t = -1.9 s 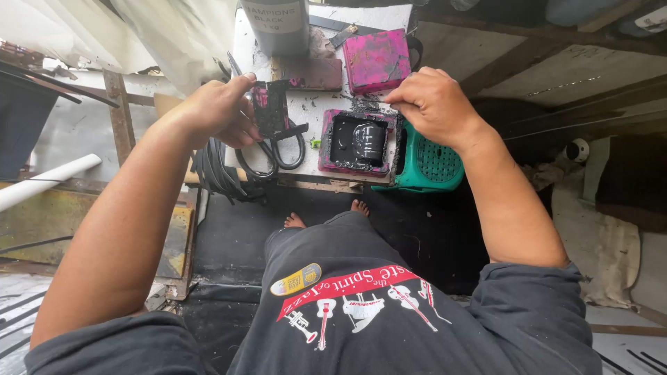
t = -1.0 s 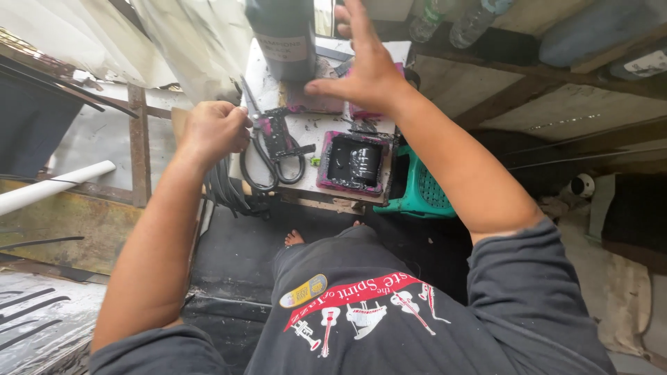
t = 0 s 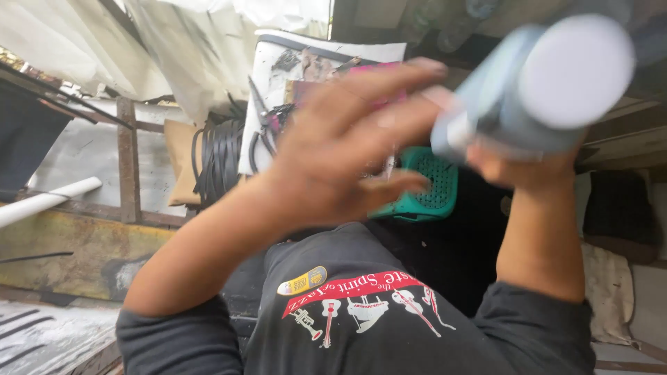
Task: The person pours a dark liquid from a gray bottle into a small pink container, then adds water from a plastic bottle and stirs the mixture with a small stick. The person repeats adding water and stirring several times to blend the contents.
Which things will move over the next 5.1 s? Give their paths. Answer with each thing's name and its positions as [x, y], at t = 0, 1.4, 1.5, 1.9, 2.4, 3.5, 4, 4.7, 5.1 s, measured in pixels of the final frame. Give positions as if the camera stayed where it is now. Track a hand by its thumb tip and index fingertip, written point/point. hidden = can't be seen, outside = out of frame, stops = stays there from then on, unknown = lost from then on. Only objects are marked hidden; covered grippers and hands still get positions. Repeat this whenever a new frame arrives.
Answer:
gray dye bottle: [505, 102] [513, 212] [514, 207] [483, 195] [446, 182] [429, 156] [420, 142] stops
pale gray screw cap: [575, 71] [519, 199] [520, 189] [481, 170] [432, 156] [319, 143] [303, 153] [311, 150] [316, 150]
left hand: [423, 186]/[440, 115] [497, 201]/[516, 172] [507, 200]/[500, 164] [488, 191]/[453, 157] [459, 171]/[388, 160] [322, 160]/[318, 128] [308, 174]/[300, 128] [314, 175]/[307, 128] [321, 175]/[314, 127]
right hand: [502, 93]/[495, 96] [476, 233]/[522, 185] [472, 232]/[519, 180] [448, 219]/[495, 165] [423, 205]/[464, 154] [413, 163]/[430, 129] [408, 144]/[403, 124] [419, 139]/[394, 123] [410, 143]/[403, 120]

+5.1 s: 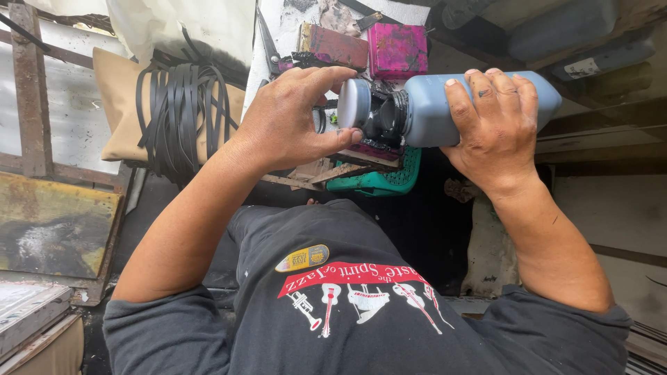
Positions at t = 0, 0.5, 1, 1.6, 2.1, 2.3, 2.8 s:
gray dye bottle: [474, 108] [478, 108] [476, 110] [441, 121] [447, 127] [443, 133] [452, 142]
pale gray screw cap: [353, 106] [364, 106] [369, 106] [394, 101] [416, 109] [426, 117] [446, 130]
left hand: [356, 136]/[354, 78] [366, 136]/[365, 76] [373, 135]/[370, 78] [398, 131]/[392, 73] [420, 143]/[414, 78] [430, 150]/[426, 86] [429, 155]/[469, 101]
right hand: [447, 112]/[454, 86] [459, 107]/[455, 85] [448, 110]/[458, 85] [429, 161]/[461, 98] [430, 168]/[469, 105] [434, 166]/[467, 109] [441, 175]/[475, 113]

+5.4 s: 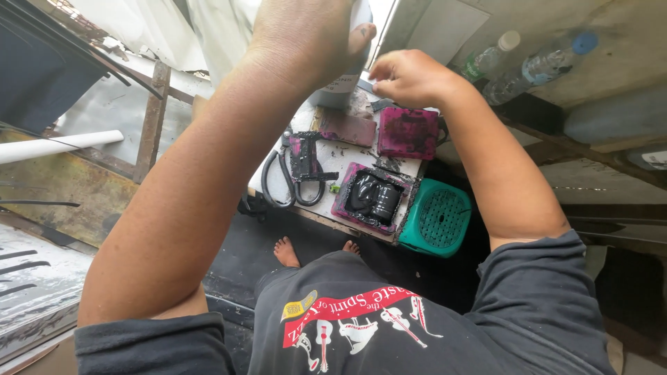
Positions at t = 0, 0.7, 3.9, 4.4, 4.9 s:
gray dye bottle: [342, 75] [330, 71] [330, 87] stops
pale gray screw cap: [361, 14] [325, 13] hidden hidden [324, 19]
small flat dark stirring stick: [381, 104] hidden hidden hidden [508, 187]
small stained rag: [360, 103] [359, 104] hidden [298, 259] hidden
left hand: [369, 29]/[345, 3] [328, 22]/[311, 16] [345, 274]/[346, 266] [286, 264]/[297, 249] [288, 63]/[291, 73]
right hand: [374, 87]/[370, 80] [368, 104]/[363, 98] [452, 368]/[455, 364] [534, 236]/[520, 228] [508, 181]/[514, 175]

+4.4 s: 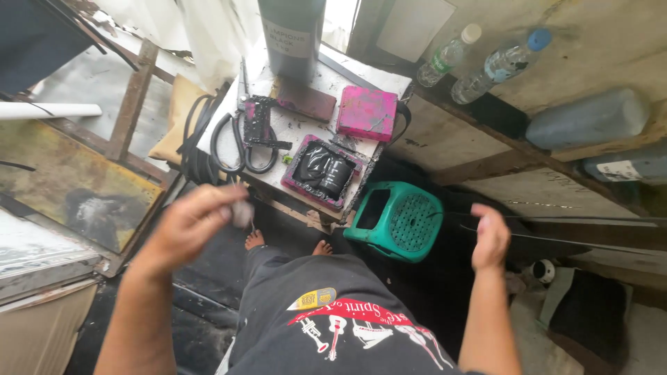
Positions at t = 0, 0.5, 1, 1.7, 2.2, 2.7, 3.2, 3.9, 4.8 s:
clear water bottle with blue cap: [498, 68] [498, 68] [498, 68] [470, 89] [479, 105] [391, 156] [350, 143] [327, 146] [324, 147]
small flat dark stirring stick: hidden [454, 154] [486, 152] hidden hidden hidden hidden hidden hidden
left hand: [227, 214]/[242, 202] [249, 11]/[253, 24] [230, 16]/outside [103, 180]/[87, 165] [205, 243]/[201, 236] [203, 246]/[202, 243] [200, 252]/[199, 250] [203, 253]/[203, 251] [206, 250]/[206, 248]
right hand: [484, 219]/[473, 212] [453, 147]/[459, 142] [466, 132]/[482, 136] [483, 72]/[531, 73] [460, 130]/[506, 85] [406, 168]/[384, 140] [384, 149]/[361, 133] [371, 156]/[346, 139] [375, 166]/[345, 141]

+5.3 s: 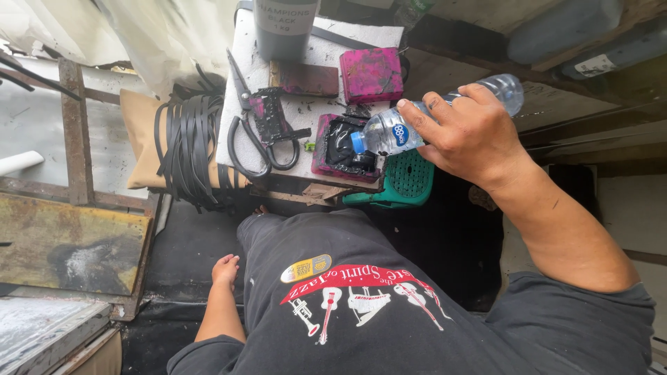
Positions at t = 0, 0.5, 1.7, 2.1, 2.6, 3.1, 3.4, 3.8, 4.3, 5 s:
clear water bottle with blue cap: [438, 117] [519, 39] [471, 2] [449, 27] stops
small flat dark stirring stick: hidden hidden hidden [512, 27] [421, 216] [425, 158] [397, 135] [402, 130] [400, 125] [358, 139]
left hand: [237, 257]/[234, 255] [253, 265]/[247, 260] [273, 278]/[267, 275] [268, 267]/[261, 262] [412, 241]/[408, 213] [382, 214]/[363, 192] [335, 186]/[312, 164] [331, 178]/[317, 163] [338, 178]/[325, 161] [246, 242]/[242, 237]
right hand: [427, 130]/[406, 105] [502, 54]/[534, 22] [464, 6]/outside [501, 41]/[500, 21] [432, 215]/[428, 211] [441, 168]/[434, 173] [413, 145]/[407, 149] [416, 140]/[408, 145] [417, 136]/[414, 125] [371, 135]/[372, 139]

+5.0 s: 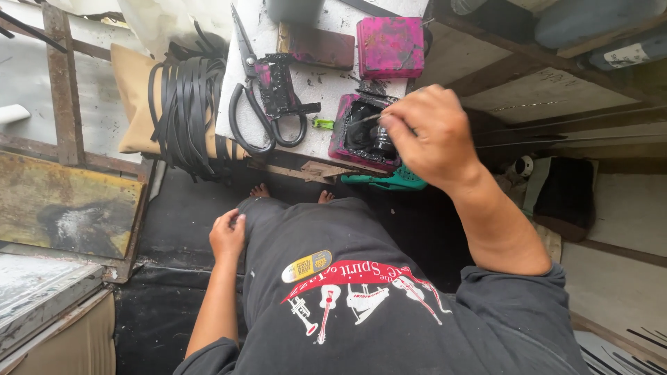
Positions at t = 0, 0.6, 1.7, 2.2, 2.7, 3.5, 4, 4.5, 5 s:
small flat dark stirring stick: [370, 119] [384, 116] [363, 138] [367, 138] [379, 113] [367, 134] [379, 109] [383, 117] [372, 126]
left hand: [241, 216]/[237, 210] [240, 239]/[232, 238] [239, 239]/[231, 239] [241, 240]/[234, 240] [242, 237]/[235, 237] stops
right hand: [384, 115]/[384, 119] [395, 114]/[397, 118] [375, 130]/[378, 134] [376, 133]/[378, 135] [389, 114]/[391, 120] [380, 127]/[381, 130] [389, 109]/[391, 115] [393, 116]/[397, 123] [387, 119]/[389, 124]

